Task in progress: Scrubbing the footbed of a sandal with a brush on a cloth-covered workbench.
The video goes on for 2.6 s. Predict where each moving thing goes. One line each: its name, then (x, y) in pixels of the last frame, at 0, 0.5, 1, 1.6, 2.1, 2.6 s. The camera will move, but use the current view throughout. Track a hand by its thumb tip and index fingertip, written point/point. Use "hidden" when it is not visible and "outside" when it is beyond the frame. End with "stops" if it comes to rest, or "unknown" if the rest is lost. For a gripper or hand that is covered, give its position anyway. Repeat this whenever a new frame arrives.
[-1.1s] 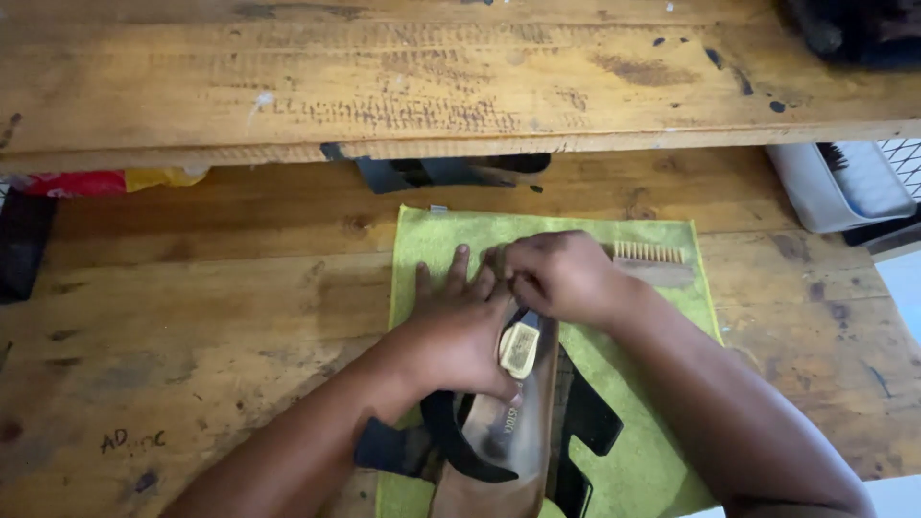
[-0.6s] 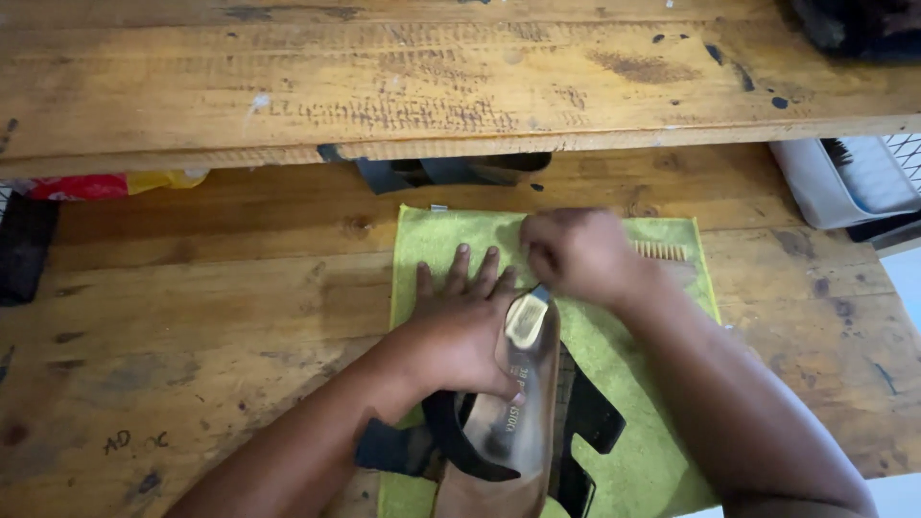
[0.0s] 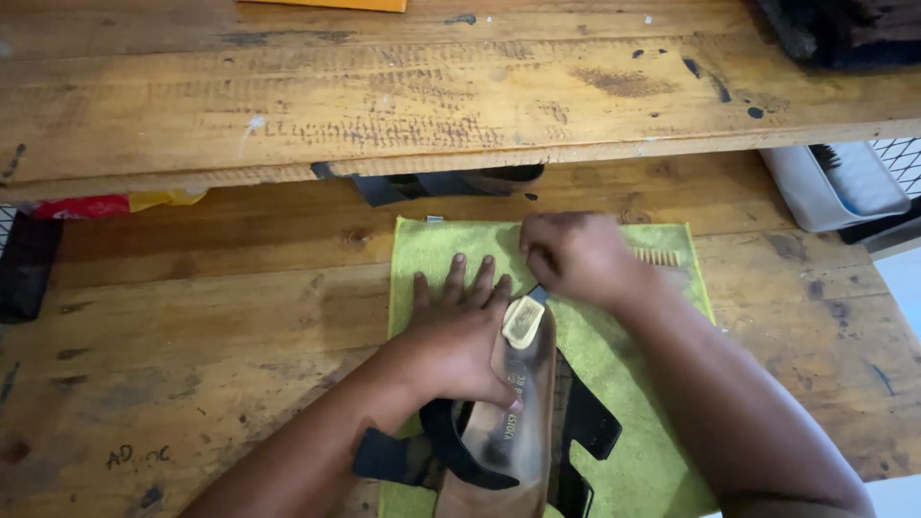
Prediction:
small cream brush with black handle: (530, 309) (601, 251) (669, 229) (648, 239) (668, 252) (668, 252)
left hand: (519, 409)/(506, 285) (517, 408)/(506, 284) (518, 412)/(505, 284) (549, 378)/(500, 284) (478, 310)/(467, 257) (486, 313)/(467, 248)
right hand: (531, 262)/(532, 255) (626, 204)/(618, 197) (695, 212)/(693, 222) (677, 237)/(673, 235) (579, 306)/(586, 294) (574, 305)/(576, 285)

